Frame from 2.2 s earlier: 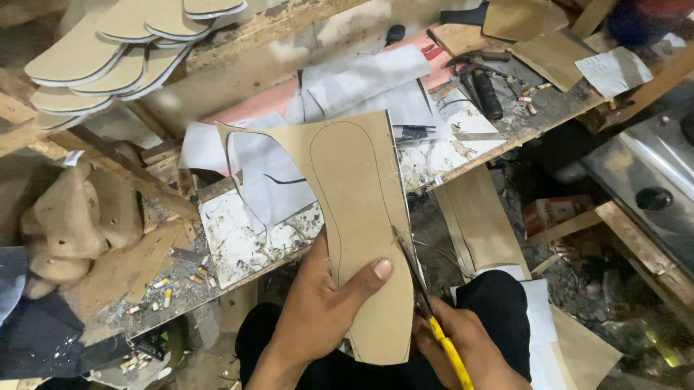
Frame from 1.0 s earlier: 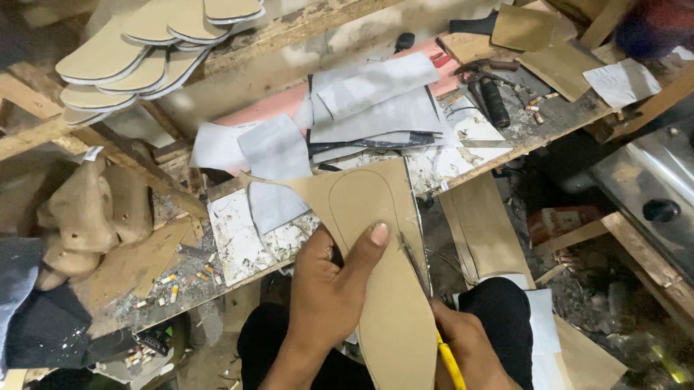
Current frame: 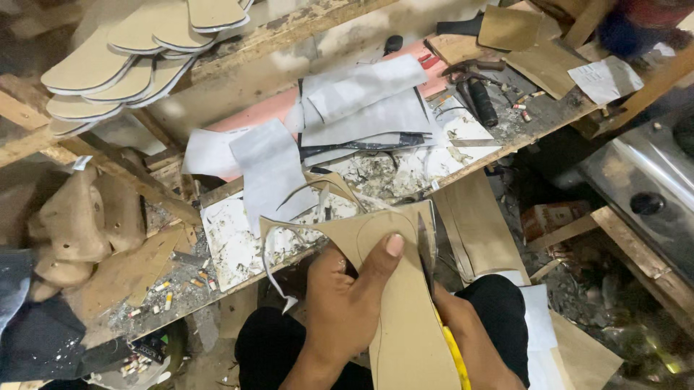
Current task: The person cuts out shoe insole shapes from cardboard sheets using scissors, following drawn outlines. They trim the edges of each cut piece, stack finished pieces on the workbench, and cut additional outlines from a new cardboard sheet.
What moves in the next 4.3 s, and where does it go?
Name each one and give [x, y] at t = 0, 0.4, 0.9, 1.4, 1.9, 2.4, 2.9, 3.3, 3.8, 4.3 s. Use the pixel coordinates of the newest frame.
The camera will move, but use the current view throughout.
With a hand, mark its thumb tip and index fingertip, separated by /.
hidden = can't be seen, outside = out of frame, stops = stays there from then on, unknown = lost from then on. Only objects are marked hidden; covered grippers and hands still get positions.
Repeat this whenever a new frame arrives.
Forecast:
tan cardboard insole piece: [403, 312] [402, 317] [391, 323] [360, 332] [342, 340] [363, 347] [355, 331] [316, 257] [281, 238] [294, 272]
scissors with yellow and red handles: [441, 316] [436, 304] [443, 305] [454, 320] [466, 322] [485, 248] [445, 233] [486, 226] [430, 332] [444, 287]
left hand: [394, 242]/[398, 239] [402, 252]/[407, 255] [407, 261]/[411, 266] [397, 278]/[399, 278] [389, 298]/[375, 300] [414, 315]/[409, 295] [397, 287]/[388, 256] [372, 250]/[369, 230] [359, 217]/[345, 194] [395, 249]/[384, 228]
right hand: [414, 327]/[406, 285] [416, 330]/[407, 285] [424, 325]/[412, 289] [442, 343]/[443, 324] [472, 348]/[471, 321] [460, 276]/[452, 263] [422, 273]/[423, 255] [428, 262]/[434, 238] [422, 358]/[408, 348] [413, 302]/[406, 269]

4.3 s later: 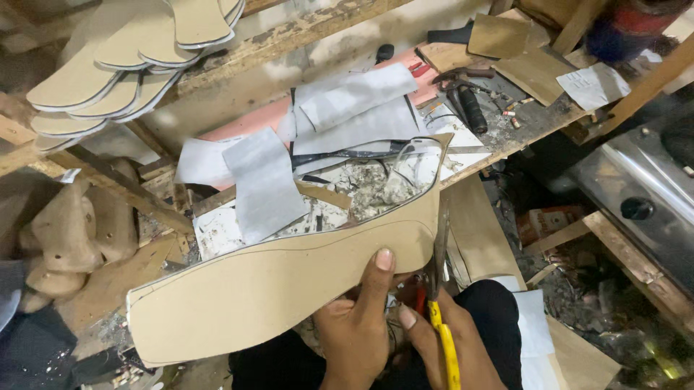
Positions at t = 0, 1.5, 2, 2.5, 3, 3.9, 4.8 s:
tan cardboard insole piece: [282, 282] [275, 223] [289, 208] [309, 200] [335, 225] [360, 251] [380, 273]
scissors with yellow and red handles: [435, 295] [445, 315] [451, 320] [451, 331] [449, 336] [448, 330] [428, 285]
left hand: [383, 257]/[373, 236] [377, 262]/[381, 254] [380, 271]/[381, 266] [374, 280]/[369, 280] [381, 287]/[386, 279] [396, 290]/[399, 277] [398, 285]/[389, 265]
right hand: [404, 310]/[397, 276] [427, 338]/[421, 316] [441, 333]/[435, 325] [447, 356]/[450, 350] [439, 357]/[442, 348] [442, 361]/[431, 333] [425, 332]/[413, 299]

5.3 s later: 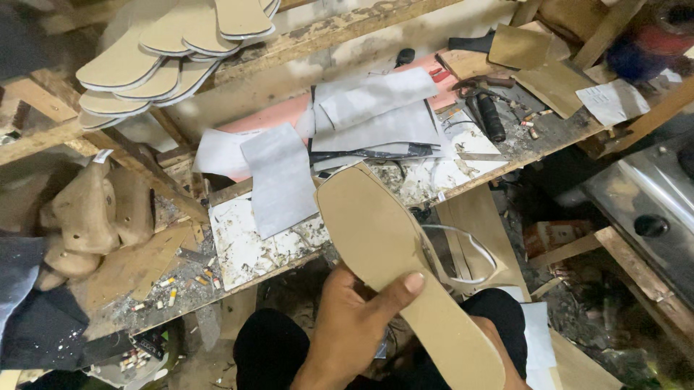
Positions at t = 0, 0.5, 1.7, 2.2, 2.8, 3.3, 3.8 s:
tan cardboard insole piece: [401, 271] [400, 291] [386, 310] [395, 325] [388, 339] [378, 349] [383, 351]
scissors with yellow and red handles: [434, 269] [432, 282] [436, 324] [438, 323] [445, 323] [459, 334] [464, 336]
left hand: [417, 274]/[408, 259] [396, 274]/[382, 251] [388, 275]/[386, 252] [396, 279]/[403, 263] [406, 299]/[412, 286] [404, 327]/[410, 307] [417, 330]/[421, 309]
right hand: [443, 336]/[433, 319] [423, 324]/[410, 292] [430, 343]/[425, 330] [426, 342]/[411, 295] [428, 343]/[418, 306] [459, 370]/[459, 318] [446, 364]/[447, 329]

